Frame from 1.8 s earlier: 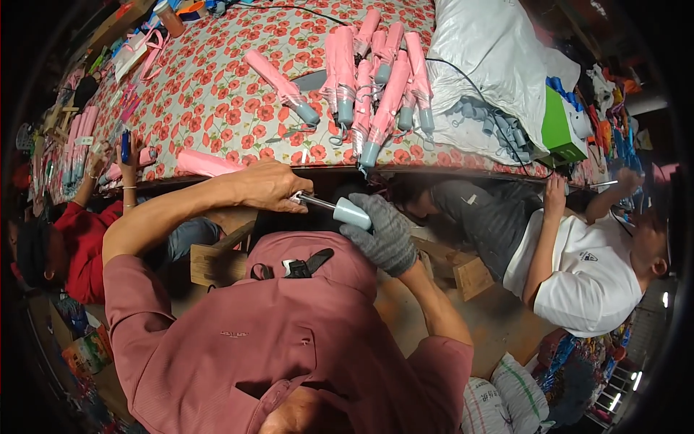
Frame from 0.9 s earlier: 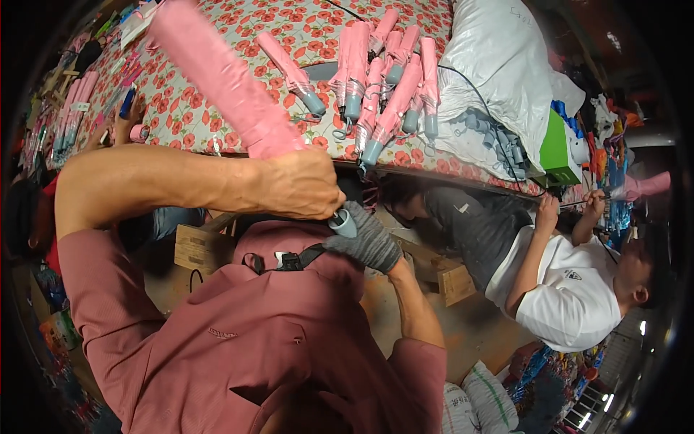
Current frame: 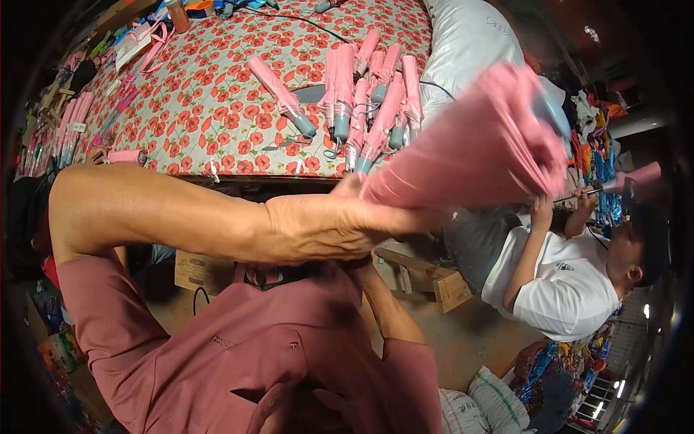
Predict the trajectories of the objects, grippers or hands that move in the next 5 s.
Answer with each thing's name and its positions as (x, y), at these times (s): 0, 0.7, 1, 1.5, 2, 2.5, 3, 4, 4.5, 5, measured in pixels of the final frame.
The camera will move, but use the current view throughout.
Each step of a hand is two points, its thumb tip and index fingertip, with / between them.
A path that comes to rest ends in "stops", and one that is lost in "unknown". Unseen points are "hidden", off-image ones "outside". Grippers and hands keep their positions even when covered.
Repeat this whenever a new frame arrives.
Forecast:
pink folded umbrella with grey handle: (455, 157) (290, 95) (288, 81) (276, 59) (272, 51) stops
pink folded umbrella with grey handle: (282, 98) (282, 98) (282, 98) (258, 61) (232, 75) stops
pink folded umbrella with grey handle: (344, 92) (344, 92) (344, 92) (292, 92) (263, 112) (229, 117) (219, 108) stops
pink folded umbrella with grey handle: (383, 122) (383, 122) (389, 123) (325, 90) (322, 98) (266, 98) (242, 96) stops
pink folded umbrella: (331, 90) (331, 90) (331, 90) (331, 90) (331, 90) (331, 90) (314, 81) (268, 109) (289, 148) (294, 133)
pink folded umbrella: hidden hidden hidden (349, 79) (349, 79) (349, 79) (349, 79) (284, 98) (303, 131) (308, 115)
pink folded umbrella: (367, 52) (367, 52) (367, 52) (367, 52) (367, 52) (367, 52) (367, 52) (314, 54) (324, 85) (324, 86)
pink folded umbrella: (359, 122) (359, 122) (359, 122) (359, 122) (359, 122) (359, 122) (356, 112) (337, 120) (331, 117) (338, 104)
left hand: (351, 194)/(371, 189) (282, 126)/(283, 122) (280, 115)/(284, 112) (273, 102)/(271, 97) (292, 99)/(293, 87) (249, 85)/(251, 82) (326, 79)/(318, 72) (303, 76)/(294, 60) (315, 110)/(302, 96) (302, 139)/(298, 115)
right hand: (318, 219)/(329, 195) (339, 165)/(357, 151) (370, 158)/(393, 147) (298, 120)/(307, 102) (310, 124)/(324, 111) (268, 126)/(287, 106) (341, 142)/(354, 127) (330, 148)/(342, 132) (318, 144)/(332, 128) (315, 113)/(320, 112)

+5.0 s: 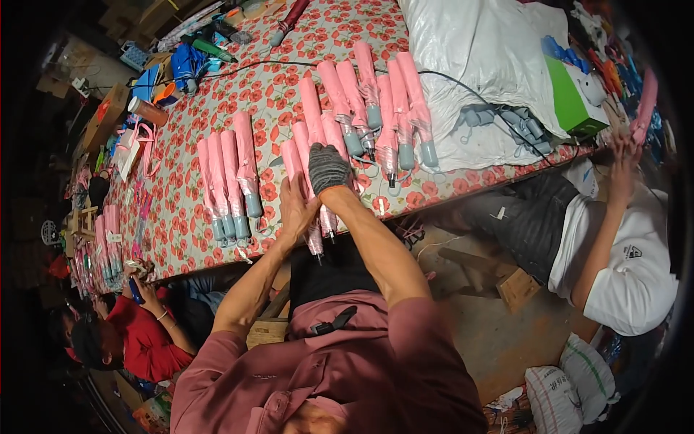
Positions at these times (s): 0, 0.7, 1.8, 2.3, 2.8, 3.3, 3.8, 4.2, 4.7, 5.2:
pink folded umbrella: (300, 195) (298, 192) (299, 193) (287, 202) (268, 276) (241, 294) (242, 306) (245, 297) (258, 300) (255, 296)
pink folded umbrella: (308, 168) (300, 181) stops
pink folded umbrella: (314, 125) (318, 167) stops
pink folded umbrella: (335, 141) (348, 165) stops
grey umbrella handle with strap: hidden hidden hidden (365, 248) (425, 261) (411, 277) (406, 280) (406, 275) (410, 272) (404, 272)
left hand: (314, 194)/(299, 171) (315, 186)/(299, 171) (343, 209)/(346, 204) (346, 229)/(350, 222) (320, 273)/(342, 253) (330, 289)/(352, 271) (336, 298)/(340, 282) (340, 292)/(350, 278) (333, 292)/(357, 275) (328, 286)/(351, 268)
right hand: (316, 161)/(321, 157) (338, 219)/(344, 202) (456, 154)/(465, 149) (360, 250)/(365, 241) (402, 269)/(414, 246) (392, 290)/(399, 259) (391, 297)/(396, 261) (403, 285)/(404, 254) (409, 292)/(410, 258) (413, 289)/(406, 259)

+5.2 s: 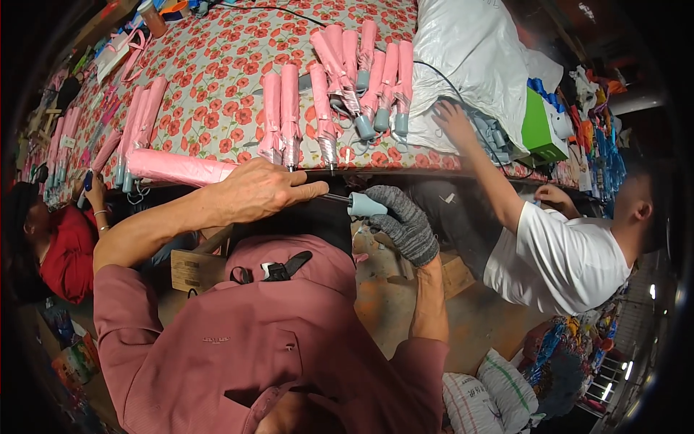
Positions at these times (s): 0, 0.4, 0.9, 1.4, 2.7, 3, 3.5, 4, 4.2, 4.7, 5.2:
pink folded umbrella: (222, 176) (217, 180) (227, 185) (226, 199) (223, 183) (223, 182) (228, 198) (219, 209) (217, 211) (221, 193) (216, 214)
grey umbrella handle with strap: (367, 205) (365, 190) (364, 198) (370, 189) (368, 181) (365, 176) (357, 209) (343, 256) (335, 244) (340, 231) (338, 234)
left hand: (293, 195)/(322, 181) (295, 191)/(321, 174) (299, 196)/(320, 182) (308, 200)/(325, 186) (302, 185)/(322, 168) (300, 182)/(318, 166) (309, 210)/(318, 198) (303, 243)/(307, 241) (302, 228)/(303, 225) (301, 231)/(295, 221) (305, 227)/(306, 223)
right hand: (371, 224)/(372, 192) (372, 197)/(367, 174) (374, 198)/(363, 184) (380, 194)/(376, 171) (381, 182)/(369, 181) (373, 193)/(368, 177) (360, 216)/(360, 193) (330, 230)/(336, 196) (322, 245)/(331, 202) (330, 239)/(331, 215) (335, 230)/(337, 208)

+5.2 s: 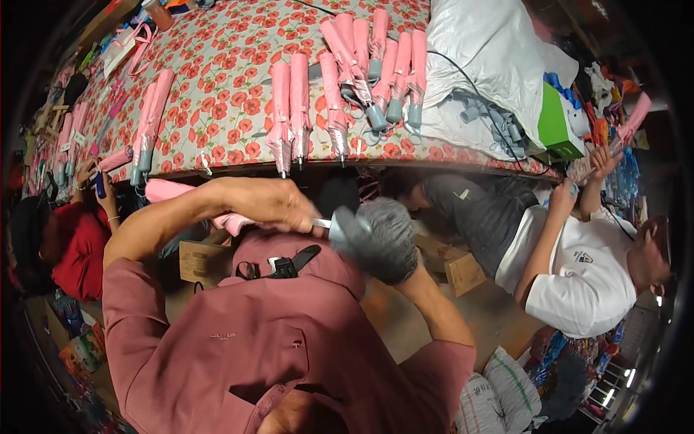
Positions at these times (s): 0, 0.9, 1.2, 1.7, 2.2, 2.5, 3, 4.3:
pink folded umbrella: (217, 212) (213, 221) (221, 198) (226, 194) (231, 182) (188, 145) (141, 108) (141, 108)
pink folded umbrella: (281, 117) (281, 117) (281, 117) (281, 117) (281, 117) (281, 117) (281, 117) (238, 156)
grey umbrella handle with strap: (345, 231) (340, 253) (344, 219) (345, 211) (296, 225) (227, 189) (141, 138) (141, 138)
left hand: (311, 223)/(313, 218) (313, 235)/(313, 237) (315, 223)/(306, 216) (311, 221)/(308, 210) (290, 214)/(286, 204) (222, 171)/(227, 165) (196, 150)/(201, 140) (276, 159)/(281, 152)
right hand: (343, 225)/(345, 203) (343, 232)/(348, 220) (340, 225)/(343, 208) (345, 214)/(343, 201) (300, 230)/(311, 207) (277, 227)/(283, 199) (281, 193)/(287, 178) (441, 103)/(440, 97)

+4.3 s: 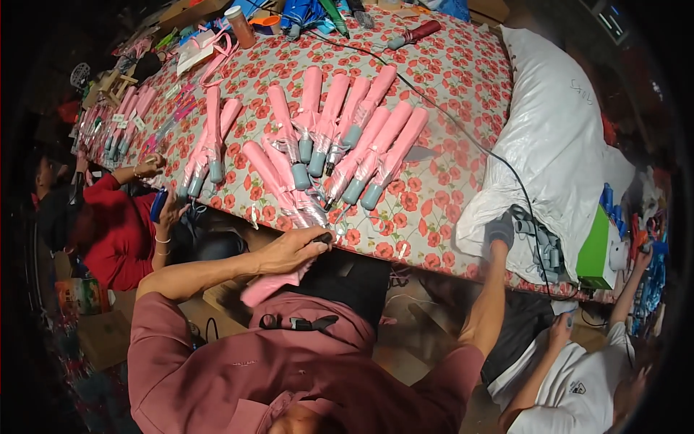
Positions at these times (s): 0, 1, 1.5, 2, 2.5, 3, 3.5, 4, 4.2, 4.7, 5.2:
pink folded umbrella: (284, 271) (256, 337) (253, 329) (278, 348) (268, 338) (271, 334) (278, 337) (276, 335) (274, 330) (254, 324) (232, 309)
grey umbrella handle with strap: hidden (381, 291) (382, 310) (367, 326) (369, 323) (368, 317) (369, 317) (364, 329) (359, 342) (359, 355) (347, 339)
left hand: (323, 252)/(330, 243) (330, 277)/(335, 290) (351, 315)/(348, 313) (348, 333)/(343, 330) (346, 328)/(342, 324) (345, 323)/(338, 320) (349, 325)/(345, 318) (349, 329)/(345, 322) (341, 339)/(341, 333) (321, 343)/(332, 341) (308, 331)/(313, 325)
right hand: (499, 219)/(500, 211) (393, 292)/(378, 277) (393, 316)/(394, 295) (370, 338)/(383, 314) (373, 338)/(384, 315) (371, 326)/(381, 306) (372, 326)/(378, 306) (361, 336)/(364, 317) (353, 348)/(356, 332) (349, 362)/(355, 346) (344, 346)/(346, 328)

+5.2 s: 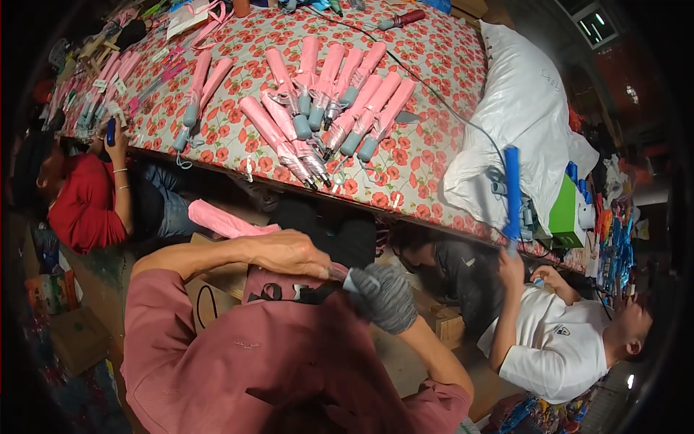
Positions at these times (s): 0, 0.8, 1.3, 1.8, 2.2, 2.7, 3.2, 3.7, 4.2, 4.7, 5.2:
pink folded umbrella: (258, 235) (256, 216) (244, 226) (258, 200) (246, 219) (249, 204) (249, 188) (242, 193) (249, 192) (265, 194) (229, 93)
grey umbrella handle with strap: (357, 282) (357, 260) (354, 276) (363, 257) (356, 270) (356, 255) (359, 247) (351, 247) (352, 245) (363, 235) (248, 135)
left hand: (321, 274)/(324, 269) (320, 260)/(321, 255) (328, 266)/(333, 258) (331, 249)/(334, 243) (331, 256)/(330, 254) (329, 258)/(330, 250) (331, 240)/(320, 229) (327, 245)/(317, 235) (328, 241)/(321, 232) (308, 210)/(305, 201) (244, 119)/(249, 115)
right hand: (354, 291)/(355, 271) (344, 269)/(350, 256) (358, 267)/(361, 252) (359, 266)/(367, 241) (356, 268)/(364, 245) (349, 265)/(356, 247) (354, 253)/(359, 236) (344, 254)/(349, 236) (348, 262)/(353, 230) (356, 247)/(357, 222) (317, 203)/(328, 189)

